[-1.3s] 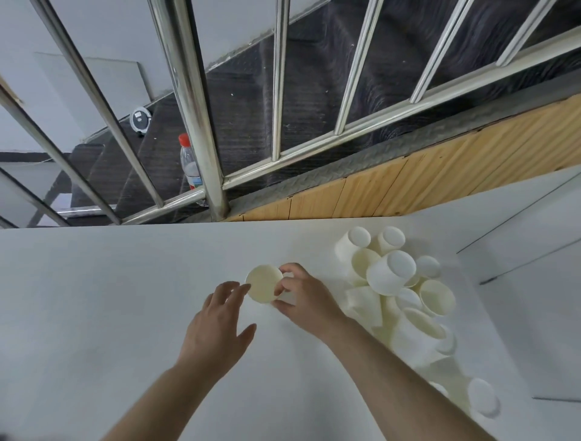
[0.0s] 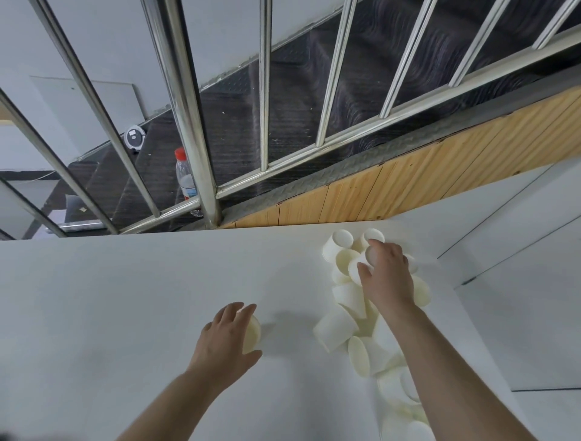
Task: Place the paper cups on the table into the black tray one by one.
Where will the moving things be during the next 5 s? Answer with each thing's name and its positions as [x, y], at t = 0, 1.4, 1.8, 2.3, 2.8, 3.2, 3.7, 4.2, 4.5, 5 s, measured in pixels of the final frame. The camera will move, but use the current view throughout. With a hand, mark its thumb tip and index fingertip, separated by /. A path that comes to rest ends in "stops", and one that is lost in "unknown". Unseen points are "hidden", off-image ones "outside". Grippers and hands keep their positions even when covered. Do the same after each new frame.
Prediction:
white paper cup: [250, 334] [250, 334] [246, 336] [176, 372] outside outside outside outside outside outside
white paper cup: [365, 266] [281, 327] [276, 331] [232, 346] outside outside outside outside outside outside
left hand: [264, 344]/[255, 295] [263, 350]/[254, 300] [249, 342]/[250, 300] [191, 378]/[184, 322] outside outside outside outside outside outside
right hand: [362, 263]/[371, 243] [295, 321]/[285, 311] [269, 352]/[265, 300] [229, 362]/[215, 315] outside outside outside outside outside outside

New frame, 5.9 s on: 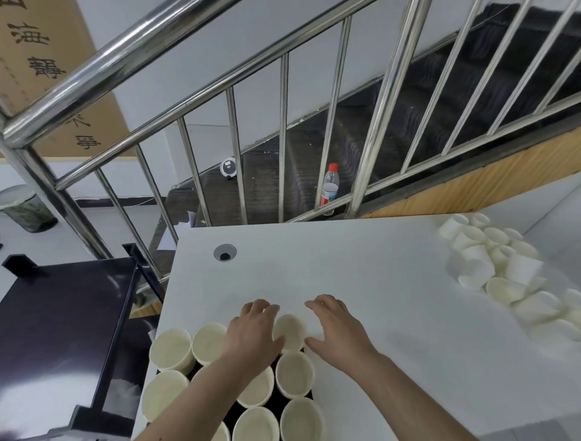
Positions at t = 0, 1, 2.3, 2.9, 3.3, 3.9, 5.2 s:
white paper cup: [523, 270] [523, 270] [521, 271] [501, 269] [488, 287] [435, 294] [439, 295]
white paper cup: [476, 275] [476, 275] [476, 275] [476, 275] [476, 275] [472, 276] [459, 286]
left hand: [285, 329]/[279, 298] [489, 305]/[476, 278] [512, 284]/[498, 262] [515, 281]/[494, 249] [505, 293]/[492, 259] [449, 300]/[434, 270] [455, 299]/[441, 269]
right hand: [307, 332]/[305, 295] [514, 313]/[506, 284] [529, 267]/[533, 261] [522, 281]/[526, 278] [511, 294]/[505, 287] [479, 277]/[485, 257] [470, 294]/[458, 265]

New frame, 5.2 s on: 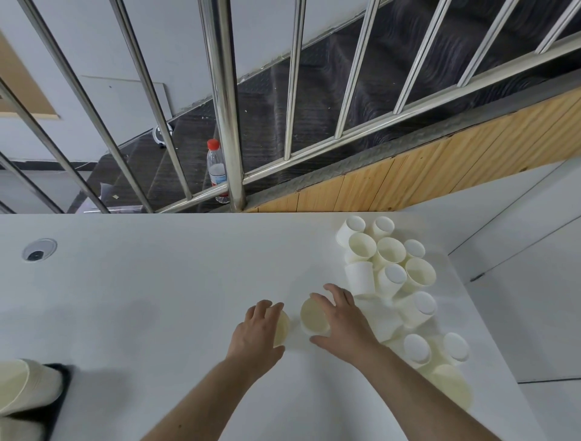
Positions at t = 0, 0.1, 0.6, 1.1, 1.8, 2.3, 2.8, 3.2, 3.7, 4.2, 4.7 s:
white paper cup: [279, 328] [277, 329] [270, 331] [229, 394] outside outside outside outside outside outside outside
white paper cup: [316, 316] [315, 316] [304, 331] [281, 396] outside outside outside outside outside outside hidden
left hand: [284, 340]/[282, 296] [280, 339]/[281, 299] [277, 339]/[278, 298] [248, 391]/[251, 335] outside outside outside outside outside outside outside
right hand: [310, 334]/[310, 291] [310, 333]/[308, 289] [305, 342]/[300, 299] [279, 400]/[282, 340] outside outside outside outside outside outside outside

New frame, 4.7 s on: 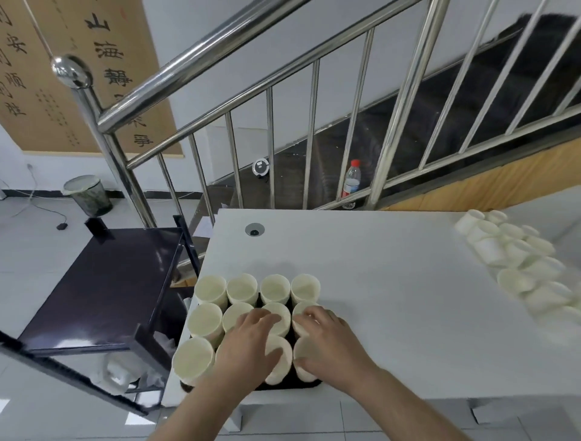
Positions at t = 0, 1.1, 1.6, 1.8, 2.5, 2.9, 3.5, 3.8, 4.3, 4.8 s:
white paper cup: [561, 324] [561, 324] [561, 324] [569, 324] [579, 293] outside [564, 278] [575, 271] outside outside
white paper cup: [548, 296] [548, 296] [548, 296] [548, 296] hidden hidden [546, 300] [543, 305] [528, 286] [527, 303]
left hand: [284, 342]/[283, 308] [528, 303]/[522, 280] [556, 299]/[546, 278] [564, 310]/[551, 288] [580, 312]/[545, 271] [568, 301]/[540, 269] [511, 313]/[497, 282] [508, 315]/[493, 282] [550, 296]/[517, 263] [552, 308]/[537, 274]
right hand: [295, 355]/[289, 311] [546, 320]/[540, 290] outside/[570, 290] outside/[566, 296] [580, 297]/[563, 279] [579, 290]/[562, 278] [560, 297]/[549, 277] [556, 296]/[542, 279] [552, 271]/[539, 265] [543, 293]/[533, 285]

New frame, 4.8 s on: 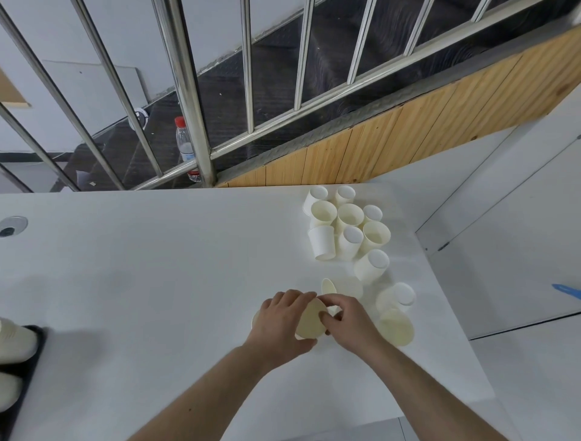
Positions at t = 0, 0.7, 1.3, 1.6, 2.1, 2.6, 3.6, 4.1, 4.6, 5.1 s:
white paper cup: [259, 321] [274, 327] [261, 323] [226, 321] [120, 406] outside outside outside outside outside
white paper cup: [311, 319] [323, 327] [314, 327] [292, 322] [246, 348] [93, 440] outside outside outside outside
left hand: [317, 336]/[316, 288] [287, 345]/[286, 297] [272, 336]/[280, 297] [257, 331]/[263, 290] [194, 367]/[200, 315] outside/[48, 385] outside outside outside outside
right hand: [319, 312]/[311, 301] [339, 324]/[327, 312] [307, 337]/[309, 298] [284, 333]/[291, 290] [238, 361]/[248, 307] outside/[107, 369] outside outside outside outside

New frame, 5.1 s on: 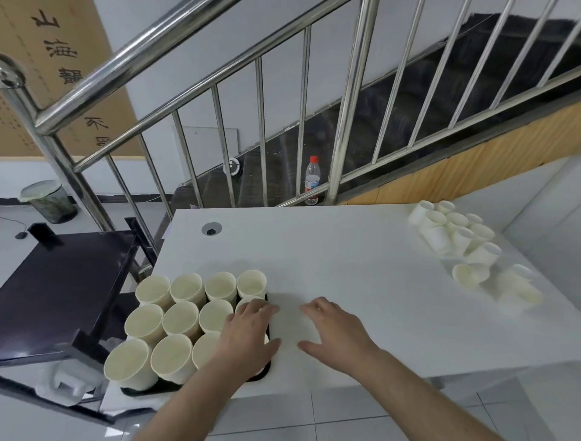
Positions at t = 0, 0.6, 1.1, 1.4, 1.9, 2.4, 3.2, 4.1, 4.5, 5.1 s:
white paper cup: [470, 275] [470, 275] [470, 275] [470, 275] [468, 278] [464, 270] [449, 282] [455, 275] [437, 286] [370, 325]
white paper cup: [520, 297] [520, 297] [520, 297] [520, 297] [520, 297] [520, 297] [509, 299] [482, 283] [476, 292] [409, 316]
left hand: [283, 331]/[282, 298] [430, 329]/[427, 298] [458, 277]/[452, 255] [456, 265]/[450, 245] [459, 266]/[449, 247] [485, 274]/[467, 241] [463, 288]/[450, 259] [462, 277]/[460, 251] [447, 292]/[442, 261] [383, 336]/[374, 293]
right hand: [297, 336]/[298, 303] [460, 331]/[458, 297] [489, 286]/[489, 267] [479, 270]/[479, 258] [475, 270]/[469, 267] [473, 261]/[461, 257] [515, 300]/[505, 277] [486, 283]/[476, 259] [478, 293]/[468, 266] [412, 327]/[397, 292]

